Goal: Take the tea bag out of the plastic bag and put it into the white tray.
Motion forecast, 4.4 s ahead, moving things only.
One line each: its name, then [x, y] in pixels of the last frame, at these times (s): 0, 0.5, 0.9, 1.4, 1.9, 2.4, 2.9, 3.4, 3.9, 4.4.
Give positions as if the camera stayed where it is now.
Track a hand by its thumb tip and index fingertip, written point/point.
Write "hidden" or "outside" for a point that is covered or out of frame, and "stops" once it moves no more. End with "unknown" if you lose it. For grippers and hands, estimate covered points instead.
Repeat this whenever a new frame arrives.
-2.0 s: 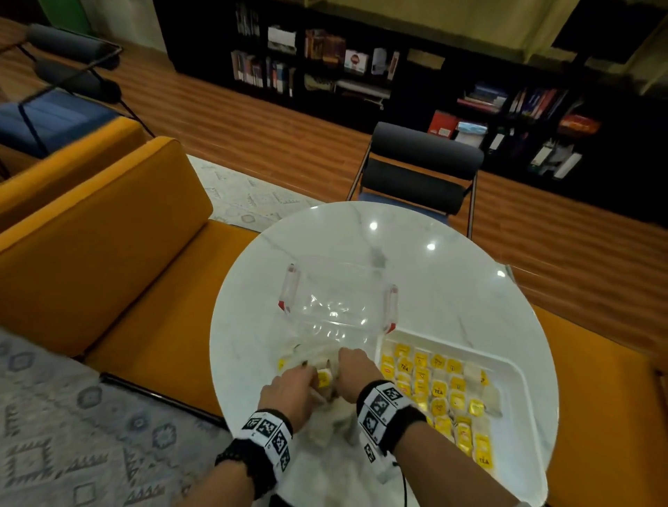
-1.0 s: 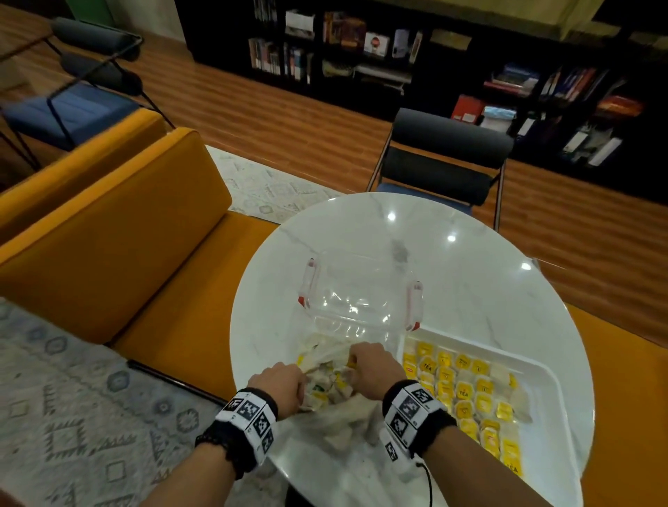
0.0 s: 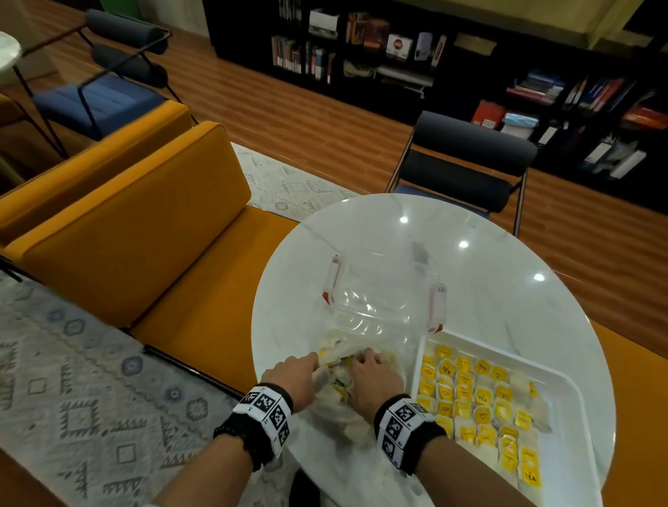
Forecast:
clear plastic bag of tea bags: [337, 391] [341, 387] [339, 378] [342, 374] [382, 387] stops
tea bag with yellow tag: hidden hidden hidden hidden [379, 345] [379, 299] [398, 278] [371, 328] [379, 354] [378, 356]
tea bag with yellow tag: hidden hidden hidden hidden hidden [379, 299] [398, 278] [387, 322] [378, 358] [375, 360]
tea bag with green tag: hidden hidden hidden hidden hidden [379, 299] [398, 278] [359, 321] [376, 352] [374, 355]
left hand: [307, 381]/[315, 369] [328, 372]/[318, 373] [327, 379]/[320, 375] [320, 385]/[321, 373] [338, 326]/[342, 338] [344, 293]/[379, 330] [363, 295]/[400, 328] [359, 290]/[398, 310] [394, 318]/[408, 331] [385, 318]/[406, 334]
right hand: [351, 384]/[353, 355] [365, 368]/[356, 361] [339, 384]/[342, 355] [345, 370]/[341, 364] [380, 346]/[383, 348] [381, 298]/[383, 300] [402, 275]/[403, 276] [364, 330]/[368, 325] [398, 337]/[364, 330] [398, 322]/[392, 331]

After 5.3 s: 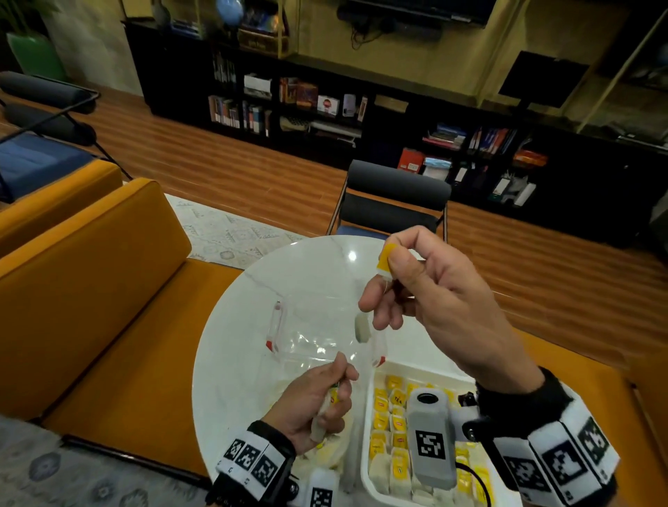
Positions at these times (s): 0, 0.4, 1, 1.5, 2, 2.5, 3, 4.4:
tea bag with yellow tag: [362, 327] [361, 366] [421, 372] [469, 363] [487, 375] [527, 416] [494, 450] hidden
tea bag with yellow tag: [325, 413] hidden hidden hidden hidden hidden hidden [439, 380]
tea bag with green tag: [319, 423] [322, 335] [383, 366] [433, 362] [456, 372] [447, 391] [405, 395] [402, 372]
left hand: [342, 350]/[351, 373] [356, 332]/[367, 312] [417, 364]/[404, 374] [460, 352]/[457, 363] [481, 360]/[479, 364] [475, 391]/[477, 396] [432, 390]/[435, 400] [401, 344]/[413, 341]
right hand: [396, 248]/[384, 267] [410, 239]/[399, 258] [489, 301]/[479, 295] [489, 348]/[488, 346] [496, 360]/[492, 359] [526, 412]/[535, 418] [508, 448]/[505, 446] [457, 372]/[462, 384]

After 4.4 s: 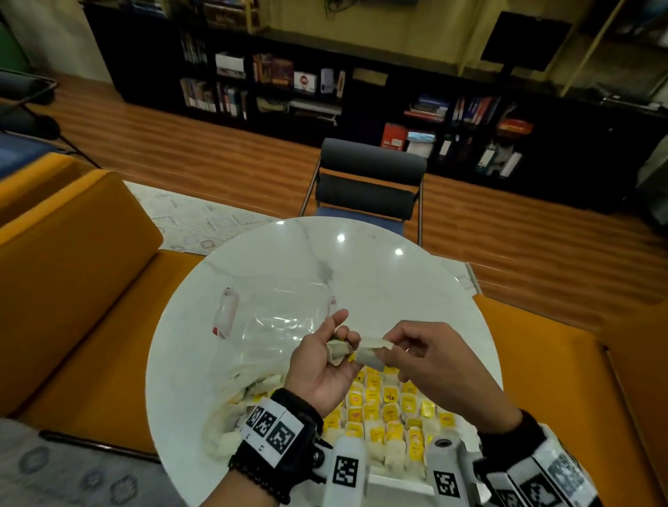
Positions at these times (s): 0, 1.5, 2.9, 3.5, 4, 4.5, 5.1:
tea bag with yellow tag: [367, 355] [431, 334] [409, 372] [349, 340] [331, 357] [338, 346] [345, 331]
tea bag with green tag: [338, 350] [354, 318] [331, 251] [266, 220] [221, 249] [285, 278] [278, 287]
left hand: [337, 322]/[350, 318] [374, 318]/[376, 305] [349, 234]/[371, 233] [285, 214]/[301, 205] [269, 239]/[263, 254] [330, 282]/[318, 286] [304, 281]/[296, 280]
right hand: [377, 347]/[382, 359] [432, 292]/[419, 326] [394, 350]/[405, 368] [313, 344]/[309, 342] [316, 282]/[292, 291] [332, 247]/[304, 244] [369, 236]/[347, 261]

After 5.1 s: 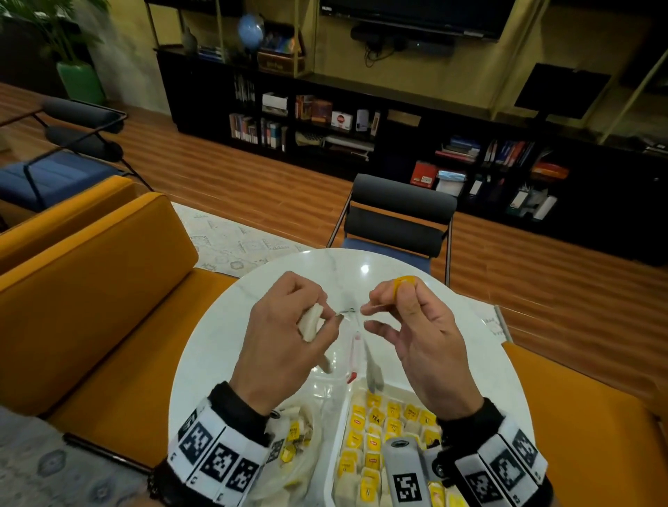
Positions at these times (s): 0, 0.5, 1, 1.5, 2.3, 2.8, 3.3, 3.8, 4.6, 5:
tea bag with yellow tag: [374, 374] [347, 383] [328, 362] [360, 377] [338, 358] [339, 375] [327, 371] [323, 368] [332, 378] [345, 377]
tea bag with green tag: [310, 322] [303, 322] [301, 320] [360, 377] [338, 356] [339, 375] [329, 372] [325, 369] [333, 379] [345, 376]
left hand: [335, 318]/[328, 317] [335, 303]/[327, 298] [343, 300]/[331, 301] [364, 303]/[339, 282] [309, 298]/[301, 312] [302, 299]/[293, 310] [328, 338]/[334, 335] [336, 336]/[329, 342] [334, 335]/[329, 351] [340, 355]/[332, 363]
right hand: [402, 281]/[379, 304] [412, 300]/[367, 342] [380, 289]/[372, 294] [390, 285]/[384, 285] [402, 297]/[390, 302] [404, 290]/[389, 295] [395, 294]/[378, 299] [396, 296]/[383, 301] [333, 356]/[337, 361] [355, 354]/[359, 359]

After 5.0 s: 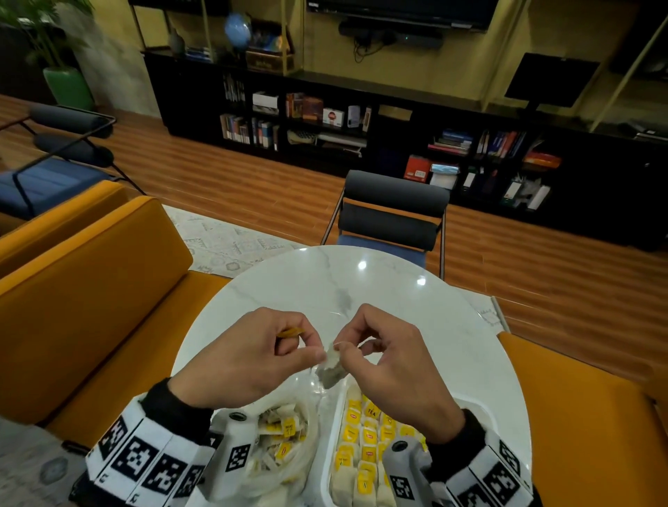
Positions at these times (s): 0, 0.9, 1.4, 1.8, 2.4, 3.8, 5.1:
tea bag with yellow tag: [331, 370] [319, 391] [308, 368] [309, 384] [287, 395] [221, 326] [167, 316]
tea bag with green tag: [331, 369] [319, 389] [335, 380] [333, 370] [335, 391] [265, 338] [286, 330]
left hand: [326, 348]/[318, 357] [319, 345]/[314, 351] [339, 344]/[332, 352] [319, 342]/[314, 352] [332, 358]/[327, 365] [280, 250]/[299, 242] [225, 232]/[243, 220]
right hand: [341, 347]/[344, 352] [358, 312]/[363, 320] [346, 363]/[335, 356] [354, 330]/[348, 336] [358, 323]/[352, 331] [273, 319]/[274, 293] [303, 311]/[292, 322]

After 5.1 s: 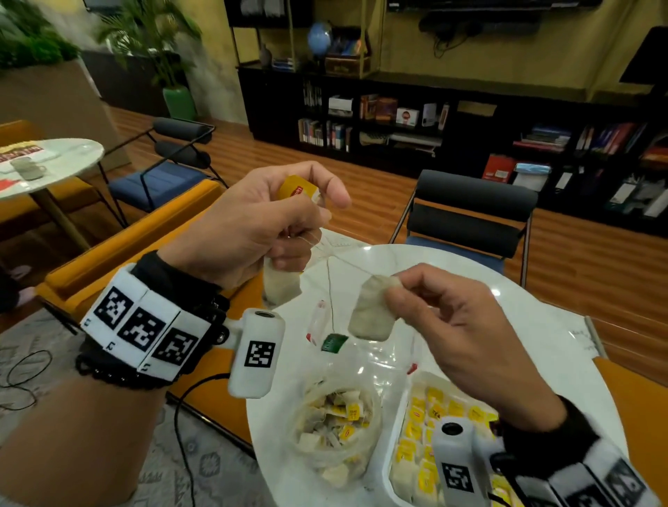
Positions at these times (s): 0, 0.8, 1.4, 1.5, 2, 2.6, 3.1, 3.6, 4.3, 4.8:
tea bag with yellow tag: [280, 283] [308, 279] [331, 371] [338, 372] [356, 374] [331, 288] [335, 380] [322, 377] [319, 378] [364, 378]
tea bag with green tag: [374, 307] [339, 357] [346, 362] [369, 358] [395, 316] [374, 364] [380, 341] [388, 330] hidden hidden
left hand: [328, 217]/[344, 207] [374, 217]/[389, 215] [338, 286]/[357, 291] [338, 306]/[356, 307] [362, 267]/[377, 263] [348, 251]/[368, 244] [363, 284]/[388, 285] [319, 296]/[342, 301] [342, 288]/[355, 292] [316, 265]/[344, 269]
right hand: [391, 291]/[379, 301] [378, 290]/[340, 273] [376, 291]/[376, 308] [358, 312]/[357, 329] [387, 343]/[392, 338] [379, 328]/[376, 330] [376, 337]/[355, 301] [395, 301]/[376, 303] [358, 383]/[336, 363] [357, 368]/[351, 387]

